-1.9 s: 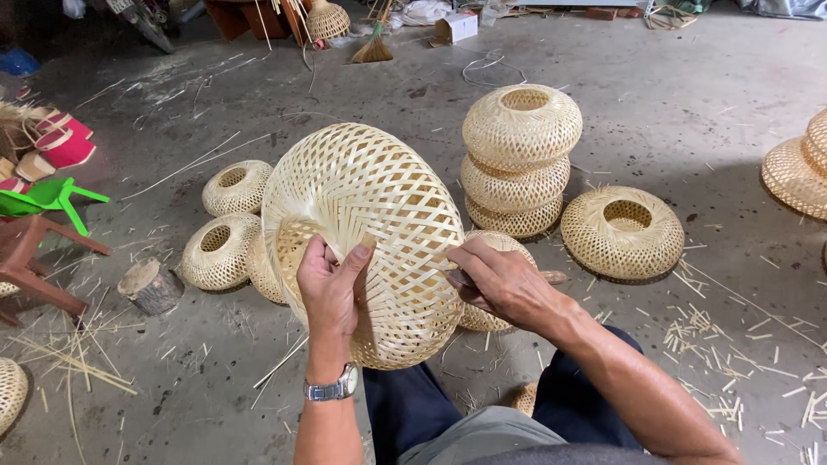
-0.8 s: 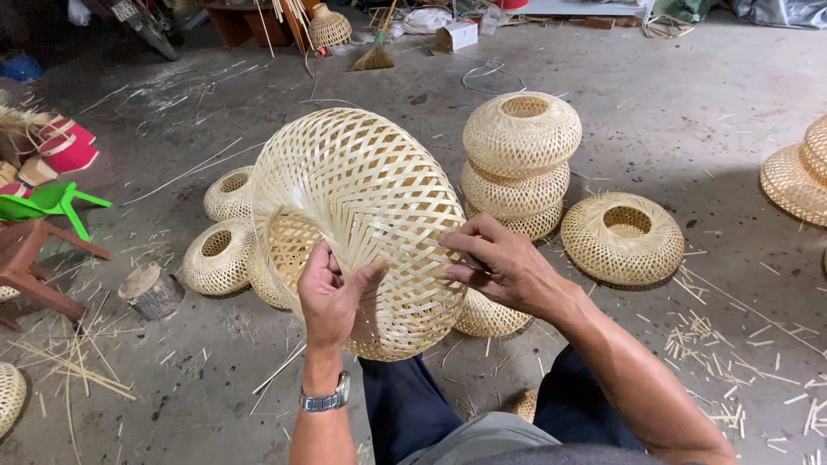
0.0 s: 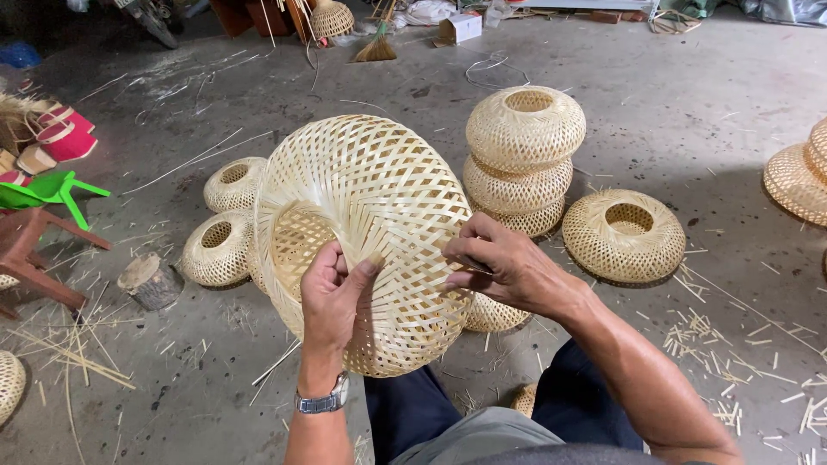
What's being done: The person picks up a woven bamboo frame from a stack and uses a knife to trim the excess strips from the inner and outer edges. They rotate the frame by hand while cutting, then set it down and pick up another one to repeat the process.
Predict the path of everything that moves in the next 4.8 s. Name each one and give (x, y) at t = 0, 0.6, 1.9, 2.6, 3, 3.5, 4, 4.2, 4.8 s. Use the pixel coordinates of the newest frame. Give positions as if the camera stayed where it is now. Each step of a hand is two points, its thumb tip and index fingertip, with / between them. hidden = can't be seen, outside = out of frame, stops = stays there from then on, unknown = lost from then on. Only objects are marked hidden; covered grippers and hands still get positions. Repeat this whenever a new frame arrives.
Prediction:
round woven bamboo frame: (363, 245) (329, 244) (338, 238) (344, 233) (361, 243) (364, 247) stops
wooden-handled knife: (501, 275) (531, 287) (522, 293) (510, 275) (485, 272) (478, 272) hidden hidden hidden
left hand: (371, 260)/(369, 242) (384, 263)/(362, 238) (379, 268)/(360, 244) (376, 272)/(357, 246) (382, 281)/(364, 256) (372, 268)/(364, 250) (397, 270)/(381, 247) (395, 269)/(381, 248) (384, 266)/(379, 243)
right hand: (451, 290)/(447, 255) (454, 279)/(454, 227) (451, 283)/(446, 230) (473, 247)/(481, 203) (438, 271)/(444, 241) (439, 272)/(443, 244) (421, 279)/(424, 246) (419, 281)/(422, 248) (421, 280)/(421, 255)

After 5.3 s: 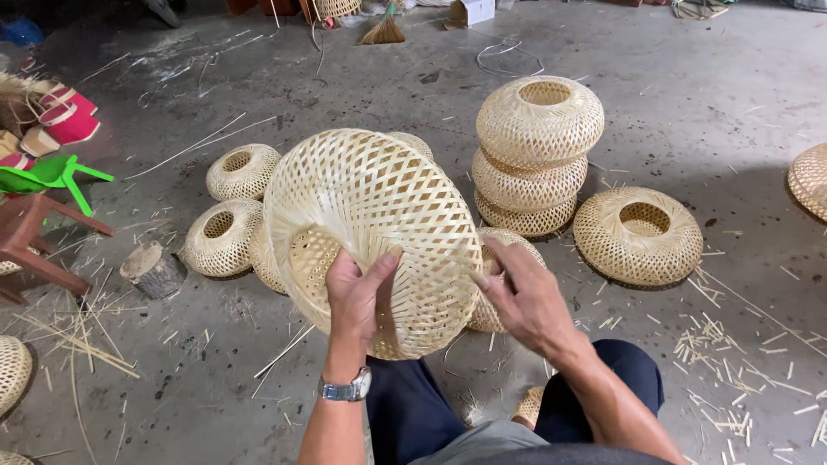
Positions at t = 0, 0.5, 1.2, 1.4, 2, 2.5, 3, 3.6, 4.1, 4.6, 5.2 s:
round woven bamboo frame: (372, 243) (362, 234) (389, 251) (383, 250) (377, 228) (383, 242) (403, 260) (376, 232) (394, 242) (381, 240) (369, 243)
wooden-handled knife: hidden (555, 277) (550, 278) (554, 281) (565, 291) (565, 277) (547, 298) (525, 321) (514, 299) (518, 297) (503, 298)
left hand: (389, 254)/(382, 228) (388, 251)/(379, 214) (391, 255)/(392, 228) (384, 254)/(386, 227) (381, 258)/(377, 228) (369, 259)/(371, 228) (362, 264)/(373, 240) (380, 268)/(378, 237) (384, 269)/(379, 243) (388, 276)/(382, 251) (406, 283)/(397, 261)
right hand: (477, 278)/(485, 239) (473, 274)/(474, 214) (478, 286)/(448, 251) (513, 241)/(507, 213) (497, 278)/(491, 230) (492, 283)/(449, 251) (557, 229)/(550, 196) (481, 301)/(483, 254) (459, 297)/(471, 262) (468, 292)/(483, 258) (454, 300)/(463, 270)

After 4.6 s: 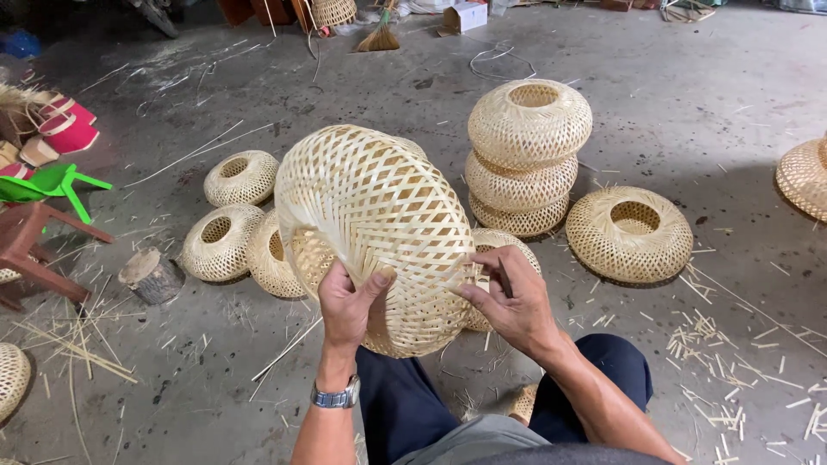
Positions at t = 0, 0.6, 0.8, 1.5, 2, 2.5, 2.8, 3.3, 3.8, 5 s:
round woven bamboo frame: (375, 240) (363, 244) (360, 242) (358, 253) (360, 255) (382, 263) (383, 262) (382, 264) (389, 266) (388, 253)
wooden-handled knife: (509, 294) (494, 295) (506, 296) (497, 308) (515, 359) (512, 303) (510, 284) (504, 288) (500, 288) (514, 315)
left hand: (382, 275)/(377, 251) (399, 282)/(390, 261) (392, 290)/(381, 265) (360, 263)/(329, 233) (366, 262)/(340, 230) (408, 266)/(392, 241) (413, 268)/(397, 244) (410, 270)/(395, 246) (411, 269)/(400, 250) (379, 255)/(368, 224)
right hand: (460, 290)/(474, 257) (446, 298)/(455, 268) (457, 279)/(479, 231) (466, 261)/(466, 238) (494, 296)/(481, 302) (470, 291)/(473, 268) (467, 288)/(463, 263) (466, 294)/(462, 265) (456, 298)/(454, 269) (481, 281)/(484, 244)

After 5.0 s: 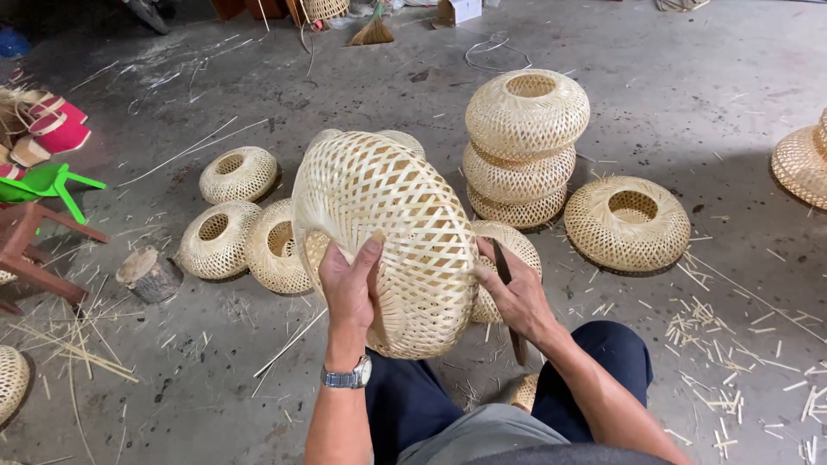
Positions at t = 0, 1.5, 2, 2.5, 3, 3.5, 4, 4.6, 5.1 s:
round woven bamboo frame: (384, 243) (379, 237) (378, 243) (385, 246) (391, 258) (369, 241) (360, 232) stops
wooden-handled knife: (510, 302) (524, 298) (525, 317) (507, 301) (533, 280) (582, 301) (514, 306) (518, 306) (527, 308)
left hand: (375, 244)/(363, 215) (323, 249)/(333, 220) (311, 249)/(325, 225) (318, 252)/(334, 228) (327, 239)/(346, 225) (318, 241)/(325, 218) (323, 247)/(317, 215) (324, 250)/(319, 219) (329, 249)/(324, 219)
right hand: (477, 269)/(479, 233) (464, 293)/(444, 259) (496, 265)/(491, 229) (454, 293)/(442, 245) (476, 284)/(452, 253) (544, 229)/(557, 196) (454, 302)/(456, 239) (454, 300)/(456, 233) (452, 300)/(435, 251)

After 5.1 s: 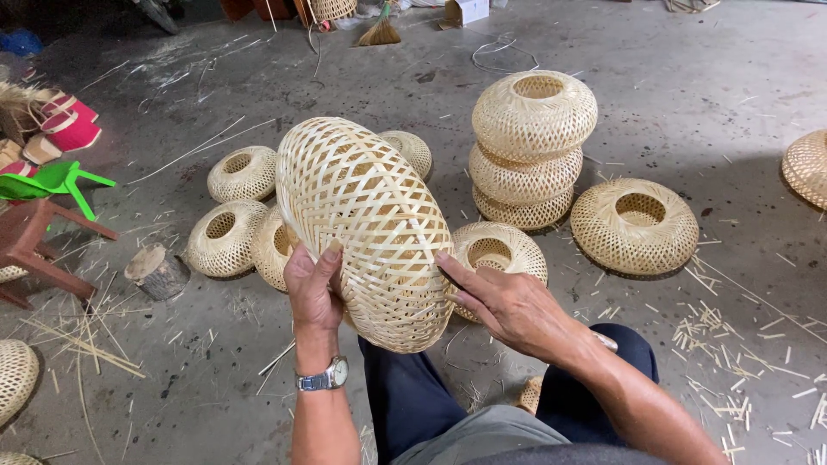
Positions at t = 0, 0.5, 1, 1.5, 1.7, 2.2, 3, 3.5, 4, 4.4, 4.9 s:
round woven bamboo frame: (366, 234) (360, 238) (363, 235) (356, 240) (345, 240) (365, 248) (367, 260) (357, 258) (367, 257) (372, 259) (381, 263)
wooden-handled knife: (532, 309) (523, 308) (515, 307) (532, 315) (526, 312) (512, 305) (496, 296) (512, 318) (493, 303) (491, 283) (499, 271)
left hand: (334, 248)/(329, 218) (348, 255)/(333, 219) (348, 253)/(334, 223) (362, 254)/(341, 224) (363, 259)/(338, 232) (360, 284)/(336, 249) (354, 315)/(335, 275) (355, 306)/(333, 272) (368, 297)/(347, 267) (372, 295)/(355, 262) (382, 299)/(367, 263)
right hand: (456, 300)/(440, 251) (499, 248)/(498, 218) (471, 290)/(469, 241) (477, 296)/(470, 262) (483, 283)/(481, 247) (469, 283)/(468, 242) (442, 268)/(448, 242) (451, 310)/(451, 254) (436, 319)/(425, 279) (435, 323)/(424, 281) (443, 321)/(429, 267)

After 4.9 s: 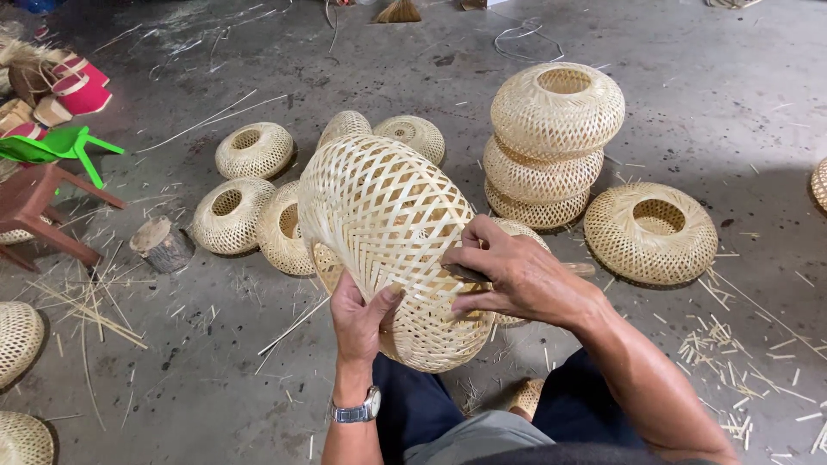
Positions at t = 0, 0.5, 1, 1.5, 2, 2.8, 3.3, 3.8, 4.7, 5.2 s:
round woven bamboo frame: (395, 252) (400, 251) (395, 251) (406, 258) (400, 237) (402, 241) (416, 251) (414, 248) (407, 242) (398, 240)
wooden-handled knife: (518, 270) (520, 277) (510, 294) (515, 297) (520, 299) (529, 297) (527, 282) (539, 288) (525, 292) (540, 296)
left hand: (394, 289)/(381, 251) (398, 284)/(385, 251) (393, 285)/(382, 253) (361, 251)/(358, 232) (383, 251)/(360, 225) (384, 255)/(363, 224) (386, 257)/(372, 225) (383, 260)/(369, 229) (396, 269)/(372, 236) (395, 269)/(371, 237)
right hand: (456, 317)/(445, 260) (457, 325)/(444, 274) (458, 318)/(450, 265) (461, 318)/(490, 241) (475, 282)/(475, 257) (485, 281)/(488, 260) (481, 305)/(477, 263) (482, 299)/(494, 262) (470, 298)/(481, 260) (498, 259)/(508, 230)

